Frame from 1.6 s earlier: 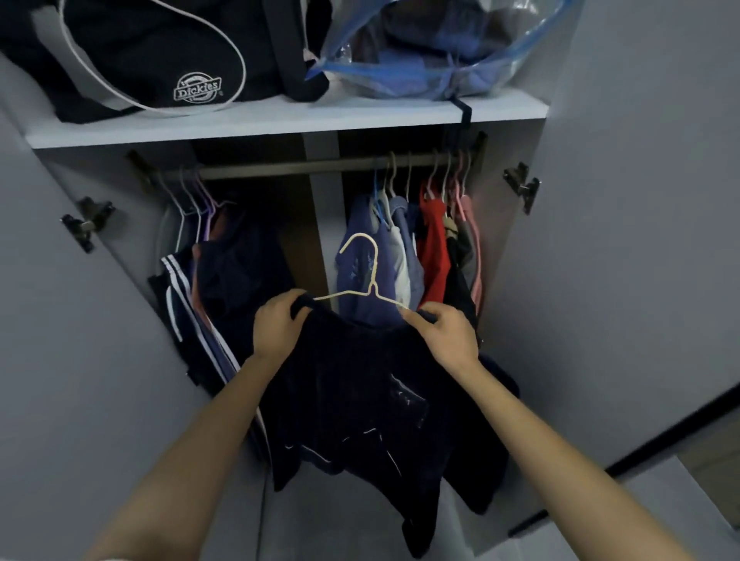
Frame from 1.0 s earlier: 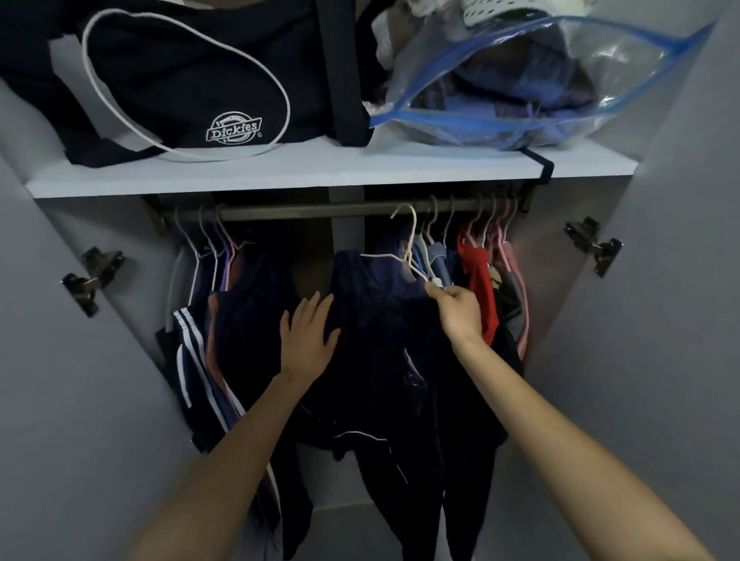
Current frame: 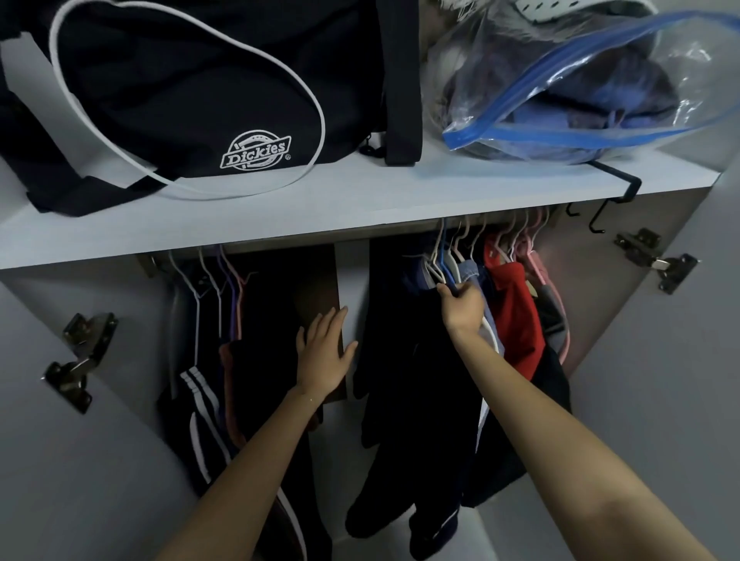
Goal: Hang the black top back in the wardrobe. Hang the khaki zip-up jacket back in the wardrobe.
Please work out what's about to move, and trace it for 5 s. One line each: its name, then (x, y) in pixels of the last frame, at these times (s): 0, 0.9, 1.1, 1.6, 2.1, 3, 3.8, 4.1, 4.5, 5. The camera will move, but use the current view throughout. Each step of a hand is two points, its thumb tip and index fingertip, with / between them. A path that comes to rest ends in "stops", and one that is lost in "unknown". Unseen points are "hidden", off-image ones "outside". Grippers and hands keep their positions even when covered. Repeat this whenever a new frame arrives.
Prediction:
black top on a hanger: (416, 382) (414, 413) stops
left hand: (353, 339)/(343, 307) (481, 366)/(470, 331) (530, 409)/(522, 364) outside outside unknown
right hand: (442, 285)/(445, 294) (521, 372)/(530, 350) (592, 425)/(604, 395) outside unknown

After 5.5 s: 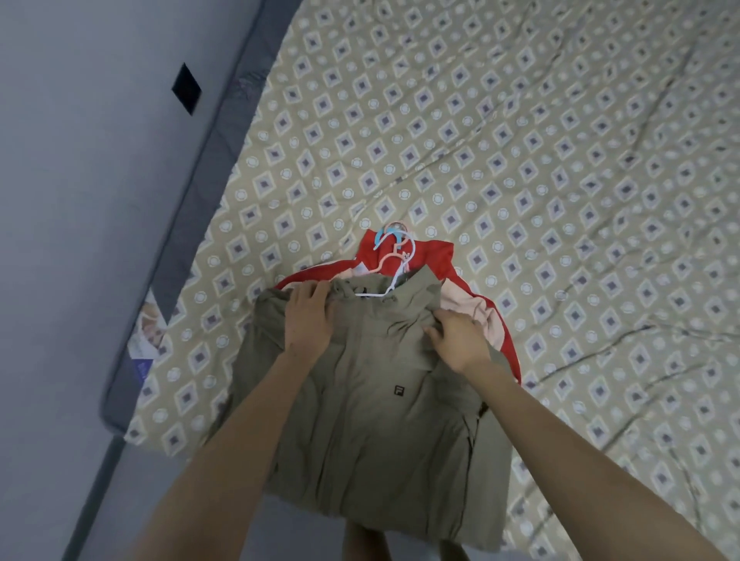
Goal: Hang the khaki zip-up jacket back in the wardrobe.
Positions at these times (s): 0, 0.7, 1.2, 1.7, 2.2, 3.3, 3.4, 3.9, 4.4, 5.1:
khaki zip-up jacket: (376, 405) (390, 513) outside outside outside hidden hidden hidden hidden hidden
left hand: (326, 303)/(322, 293) (222, 478)/(209, 482) outside unknown
right hand: (431, 324)/(432, 325) (404, 443)/(447, 460) outside unknown

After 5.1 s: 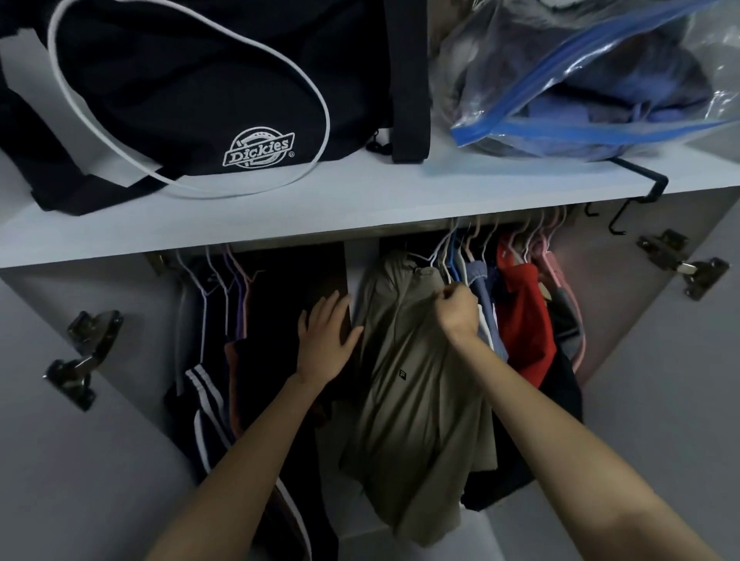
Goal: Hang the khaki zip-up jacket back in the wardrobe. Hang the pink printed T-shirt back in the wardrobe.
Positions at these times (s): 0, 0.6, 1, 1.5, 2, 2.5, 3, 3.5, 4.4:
khaki zip-up jacket: (414, 393) (430, 404) (419, 406) stops
left hand: (359, 324)/(348, 293) (383, 328)/(373, 298) (438, 347)/(429, 311) (573, 430)/(590, 390) outside unknown
right hand: (444, 298)/(440, 302) (453, 306)/(449, 301) (483, 353)/(487, 335) (657, 501)/(685, 462) outside unknown

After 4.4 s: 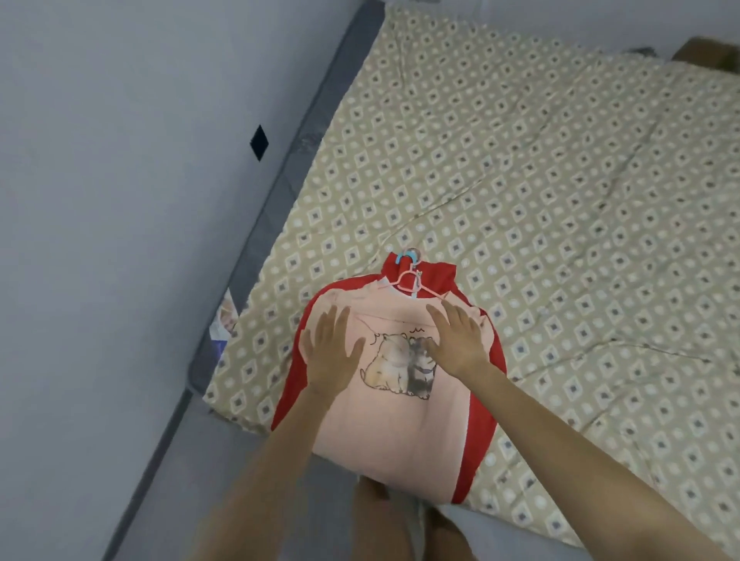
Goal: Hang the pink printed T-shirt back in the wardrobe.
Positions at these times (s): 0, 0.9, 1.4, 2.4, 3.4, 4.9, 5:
pink printed T-shirt: (395, 382) (393, 383) (393, 380) outside outside outside outside
left hand: (361, 336)/(345, 310) (355, 300)/(353, 296) (334, 303)/(329, 307) outside unknown
right hand: (425, 336)/(431, 303) (429, 303)/(435, 300) (420, 289)/(435, 303) outside unknown

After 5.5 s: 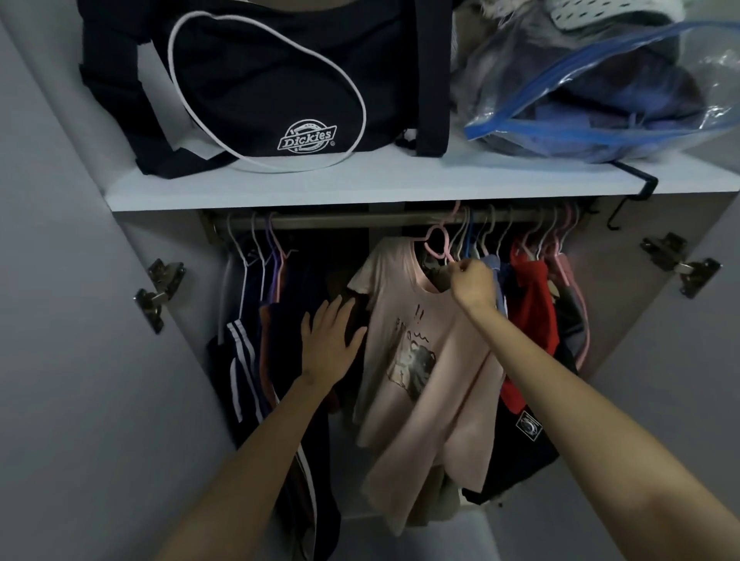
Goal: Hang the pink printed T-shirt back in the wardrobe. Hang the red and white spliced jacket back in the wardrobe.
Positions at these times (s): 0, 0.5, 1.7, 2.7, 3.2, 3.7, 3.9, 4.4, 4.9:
pink printed T-shirt: (422, 370) (426, 378) (399, 410) stops
left hand: (363, 325)/(350, 301) (362, 326)/(351, 300) (464, 345)/(455, 314) outside unknown
right hand: (458, 268)/(453, 275) (450, 279)/(443, 289) (535, 381)/(551, 358) unknown

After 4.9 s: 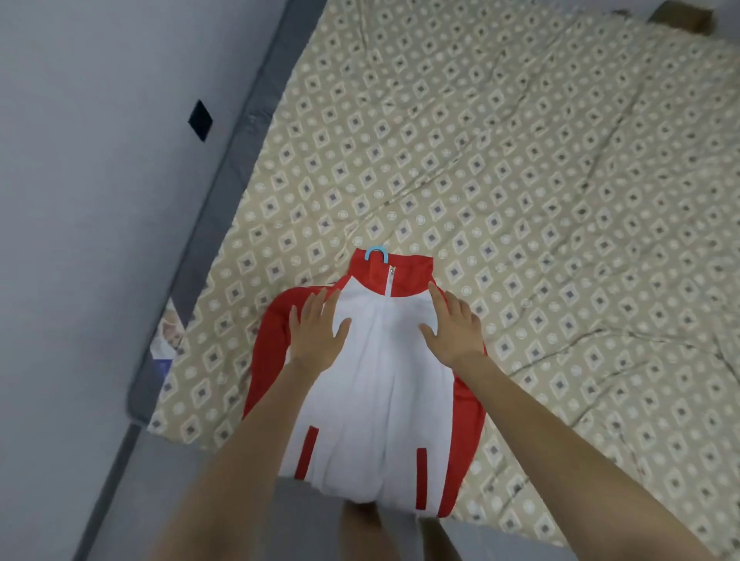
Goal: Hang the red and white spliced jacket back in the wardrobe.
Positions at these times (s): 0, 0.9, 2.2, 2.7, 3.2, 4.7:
red and white jacket: (376, 387) (375, 379) outside outside outside outside
left hand: (349, 317)/(334, 293) (348, 294)/(338, 294) outside outside unknown
right hand: (422, 323)/(435, 283) (410, 310)/(429, 297) (332, 546)/(371, 490) outside unknown

